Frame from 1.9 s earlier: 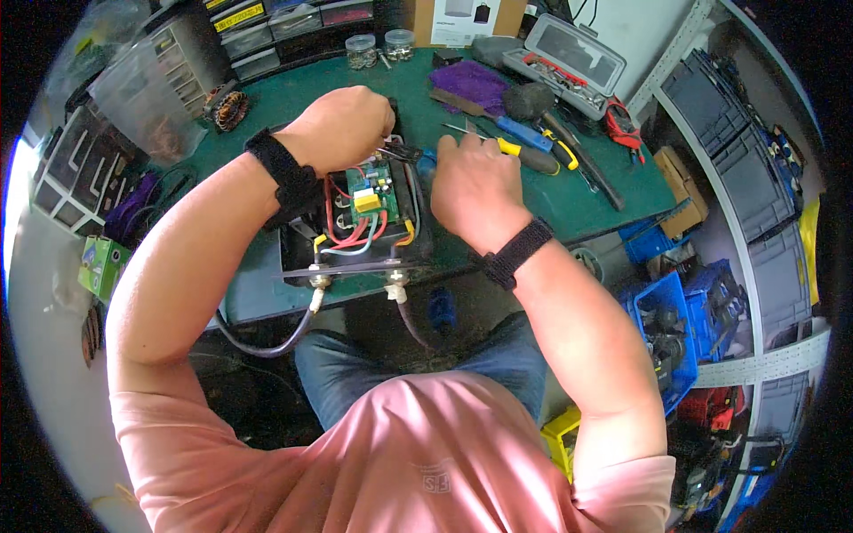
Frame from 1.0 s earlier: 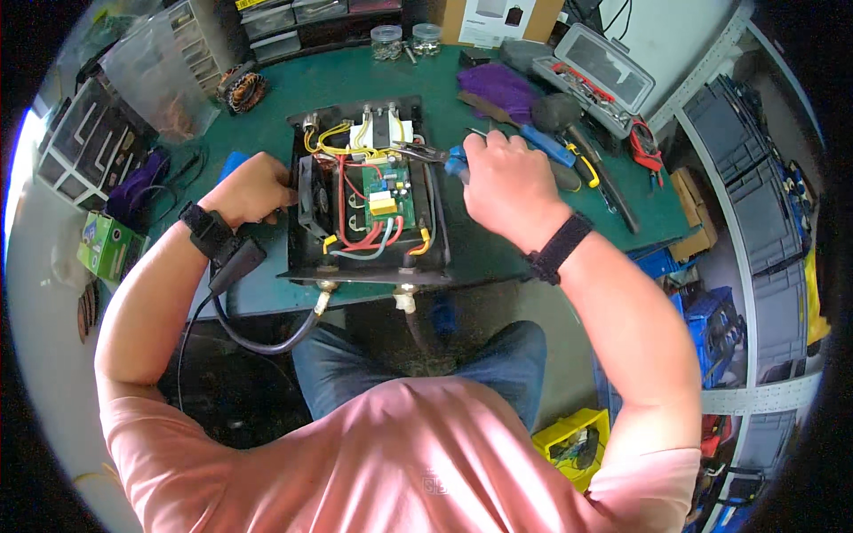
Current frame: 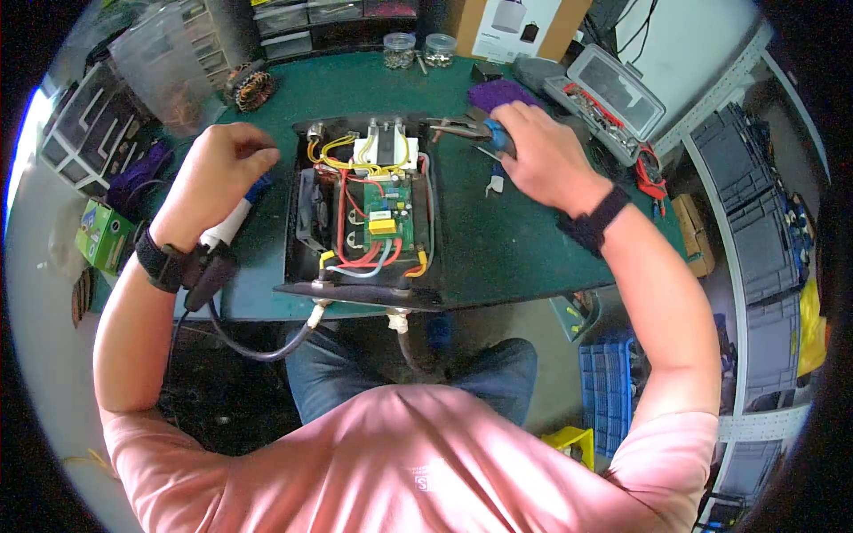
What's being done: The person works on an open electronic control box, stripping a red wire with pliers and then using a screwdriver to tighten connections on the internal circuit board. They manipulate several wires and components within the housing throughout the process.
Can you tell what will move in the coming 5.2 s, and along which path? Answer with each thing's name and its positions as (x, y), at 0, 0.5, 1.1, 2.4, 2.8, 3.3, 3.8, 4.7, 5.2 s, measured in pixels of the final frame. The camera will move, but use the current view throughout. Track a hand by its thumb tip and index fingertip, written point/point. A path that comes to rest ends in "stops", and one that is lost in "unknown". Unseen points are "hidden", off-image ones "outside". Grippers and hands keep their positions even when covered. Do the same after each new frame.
blue-handled long-nose pliers: (485, 132) (445, 168) (524, 200) hidden hidden hidden hidden (524, 213) (516, 209)
small silver bolt: (436, 136) (376, 154) (329, 216) hidden hidden hidden hidden hidden hidden
left hand: (277, 160)/(272, 155) (376, 171)/(373, 183) (312, 230)/(303, 230) (287, 216)/(280, 209) (288, 221)/(282, 216) (294, 221)/(288, 220) (309, 226)/(296, 230) (266, 216)/(256, 215) (271, 169)/(259, 171)
right hand: (505, 148)/(497, 124) (474, 199)/(460, 167) (525, 222)/(550, 200) (382, 157)/(384, 153) (382, 164)/(388, 157) (381, 167)/(386, 159) (382, 167)/(390, 159) (549, 236)/(556, 201) (540, 237)/(545, 205)

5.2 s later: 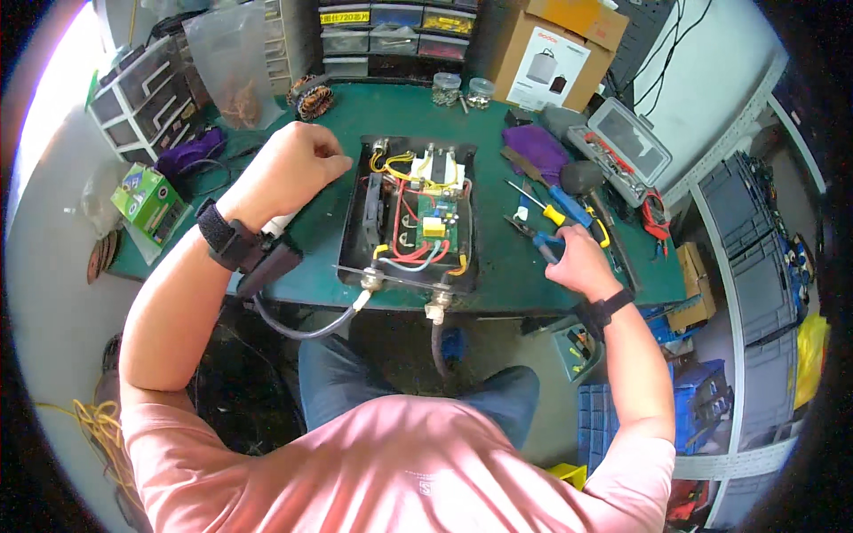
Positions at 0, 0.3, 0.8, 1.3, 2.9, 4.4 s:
blue-handled long-nose pliers: (536, 237) (557, 204) (526, 204) (496, 194) (467, 192) (473, 156)
left hand: (348, 166)/(333, 166) (512, 230)/(494, 242) (542, 234)/(526, 237) (521, 218)/(510, 222) (359, 227)/(340, 228) (343, 222)/(331, 213)
right hand: (555, 263)/(560, 236) (565, 254)/(566, 214) (517, 269)/(529, 207) (509, 242)/(512, 182) (493, 207)/(497, 192) (502, 167)/(488, 142)

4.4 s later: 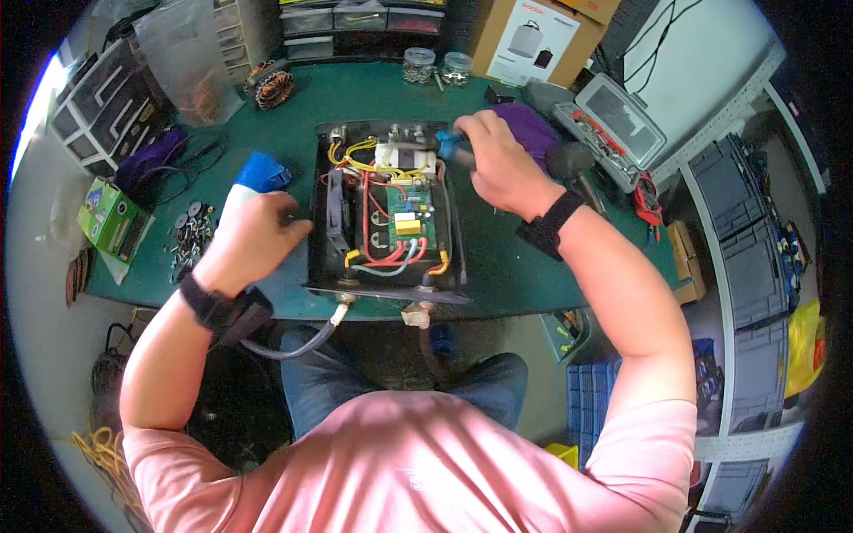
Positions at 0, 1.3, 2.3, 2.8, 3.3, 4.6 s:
small silver bolt: (291, 220) (186, 261) stops
thin brass screw: hidden hidden (375, 164) (395, 173) (393, 173) hidden
left hand: (303, 227)/(290, 216) (190, 261)/(187, 255) stops
right hand: (480, 153)/(464, 126) (380, 172)/(386, 172) (380, 162)/(381, 155) (399, 171)/(405, 163) (398, 172)/(409, 164) (390, 175)/(407, 164)

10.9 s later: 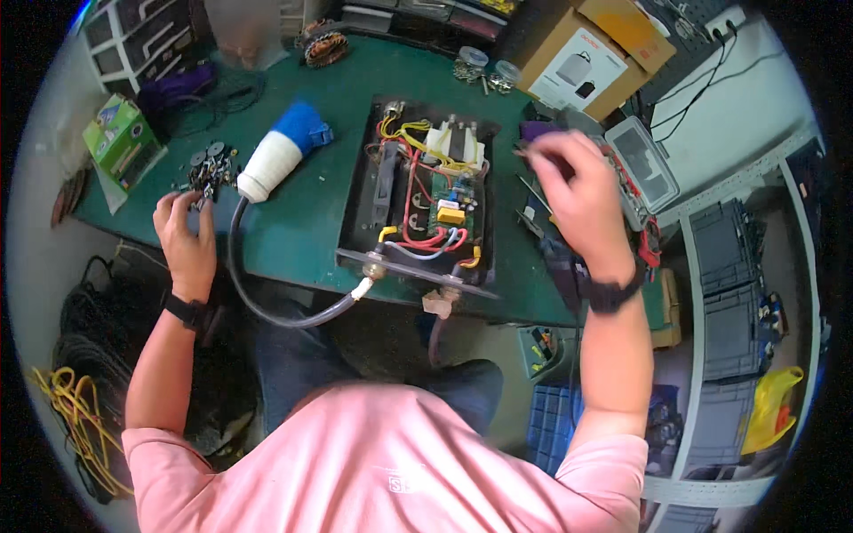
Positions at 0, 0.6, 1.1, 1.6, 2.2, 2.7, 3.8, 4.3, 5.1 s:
thin brass screw: (521, 152) (557, 276) (547, 287) (545, 287) (542, 282) (552, 277) (465, 164) stops
left hand: (199, 204)/(193, 197) (404, 149)/(396, 142) (396, 157)/(390, 151) (401, 156)/(395, 148) (333, 54)/(320, 72) (187, 173)/(183, 168) (202, 200)/(194, 188) (203, 203)/(196, 189) (201, 207)/(195, 189)
right hand: (538, 163)/(539, 155) (559, 283)/(559, 277) (547, 293)/(550, 287) (546, 292)/(550, 287) (543, 290)/(545, 284) (554, 285)/(551, 280) (474, 160)/(482, 169) (472, 160)/(481, 168) (468, 164)/(478, 167)

